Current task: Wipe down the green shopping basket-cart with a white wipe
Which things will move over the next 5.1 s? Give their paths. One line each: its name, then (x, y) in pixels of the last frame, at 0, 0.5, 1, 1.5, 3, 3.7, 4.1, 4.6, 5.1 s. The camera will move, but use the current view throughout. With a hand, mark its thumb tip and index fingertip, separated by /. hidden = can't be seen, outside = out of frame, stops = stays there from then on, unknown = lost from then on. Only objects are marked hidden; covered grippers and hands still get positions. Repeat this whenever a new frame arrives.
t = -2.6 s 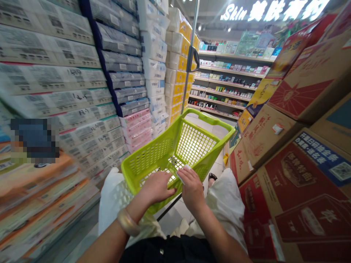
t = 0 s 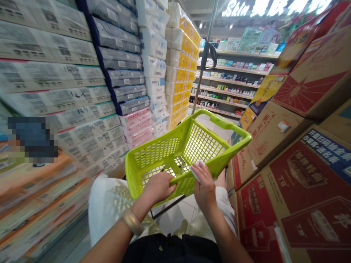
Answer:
white wipe: (196, 169) (183, 173) (181, 174) (194, 172) (188, 174) (196, 170) (192, 171) (197, 170) (187, 175)
right hand: (198, 179)/(188, 168) (191, 183)/(180, 173) (190, 183)/(178, 175) (197, 180)/(187, 169) (194, 182)/(183, 171) (197, 180)/(187, 169) (196, 181)/(185, 170) (199, 180)/(189, 169) (194, 183)/(182, 173)

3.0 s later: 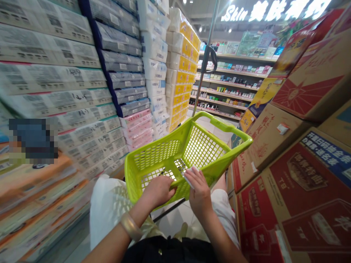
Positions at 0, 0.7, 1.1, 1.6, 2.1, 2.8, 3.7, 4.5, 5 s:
white wipe: (189, 176) (197, 172) (193, 174) (198, 172) (188, 177) (190, 175) (195, 174) (214, 169) (210, 170)
left hand: (175, 188)/(172, 189) (175, 189)/(172, 190) (175, 189)/(173, 190) (175, 189)/(172, 191) (175, 191)/(171, 191) (186, 186)/(181, 177) (187, 184)/(185, 181) stops
right hand: (195, 184)/(184, 173) (198, 183)/(187, 171) (196, 184)/(185, 173) (199, 182)/(189, 171) (194, 186)/(183, 175) (197, 183)/(186, 173) (203, 183)/(191, 172) (216, 177)/(207, 165) (212, 178)/(203, 166)

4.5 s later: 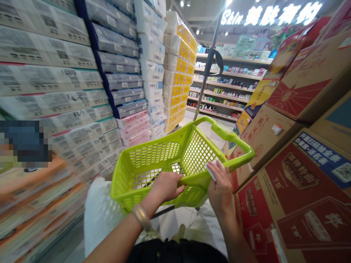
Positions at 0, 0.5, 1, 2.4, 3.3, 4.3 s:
white wipe: (211, 169) (207, 171) (209, 170) (212, 169) (219, 167) (218, 166)
right hand: (213, 178)/(204, 166) (209, 179)/(200, 167) (212, 178)/(203, 167) (212, 178)/(202, 166) (218, 175)/(209, 164) (223, 173)/(213, 163)

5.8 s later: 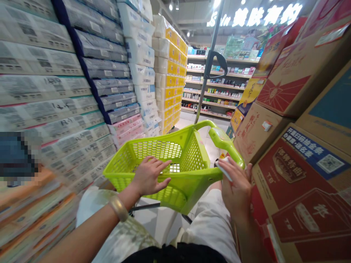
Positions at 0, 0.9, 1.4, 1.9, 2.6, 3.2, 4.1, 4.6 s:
green shopping basket-cart: (174, 165) (173, 163) (177, 163) (177, 160) (177, 157) (182, 156) (181, 163) (178, 163)
white wipe: (224, 169) (234, 168) (239, 174) (237, 167) (238, 163) (232, 169) (220, 190) (237, 181)
left hand: (170, 179)/(172, 164) (207, 183)/(199, 180) (203, 176)/(196, 179) (196, 165)/(188, 177) (202, 161)/(195, 172) (198, 160)/(191, 171) (186, 169)/(179, 182) (183, 170)/(174, 181)
right hand: (225, 172)/(216, 165) (233, 171)/(224, 165) (237, 177)/(231, 169) (236, 169)/(229, 163) (237, 164)/(232, 160) (232, 173)/(223, 166) (223, 193)/(205, 186) (236, 183)/(225, 178)

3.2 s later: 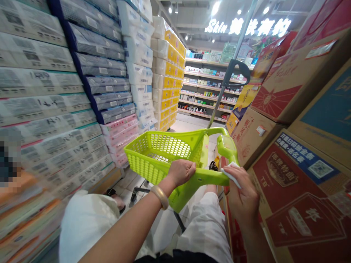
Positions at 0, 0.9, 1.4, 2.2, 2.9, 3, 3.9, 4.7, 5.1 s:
green shopping basket-cart: (180, 159) (178, 166) (176, 167) (173, 164) (173, 153) (174, 153) (171, 156) stops
white wipe: (230, 174) (219, 196) (236, 186) (198, 201) (198, 169) (205, 161) (196, 151) (199, 163) (202, 170)
left hand: (195, 164)/(188, 175) (184, 173)/(176, 186) (181, 174)/(171, 186) (162, 166)/(164, 174) (190, 179)/(177, 175) (187, 178)/(176, 173) (180, 188)/(172, 184) stops
right hand: (230, 178)/(222, 170) (223, 198)/(204, 192) (234, 188)/(223, 183) (203, 203)/(189, 194) (205, 174)/(193, 165) (206, 169)/(196, 160) (196, 154)/(186, 153) (201, 170)/(190, 160) (202, 177)/(193, 165)

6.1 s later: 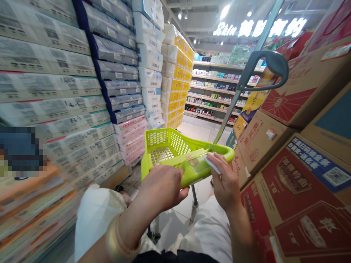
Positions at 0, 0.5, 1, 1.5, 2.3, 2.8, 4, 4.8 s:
white wipe: (212, 164) (191, 170) (193, 164) (200, 156) (209, 152) (223, 163) (210, 156) (203, 168)
left hand: (185, 186)/(178, 182) (185, 186)/(177, 183) (185, 186)/(177, 183) (184, 186)/(176, 183) (184, 187)/(177, 183) (185, 187)/(175, 183) (187, 186)/(174, 185) (182, 186)/(171, 186)
right hand: (210, 170)/(202, 159) (199, 172)/(186, 165) (198, 168)/(186, 161) (199, 159)/(188, 155) (209, 155)/(199, 152) (221, 167)/(216, 157) (207, 159)/(199, 152) (204, 173)/(193, 164)

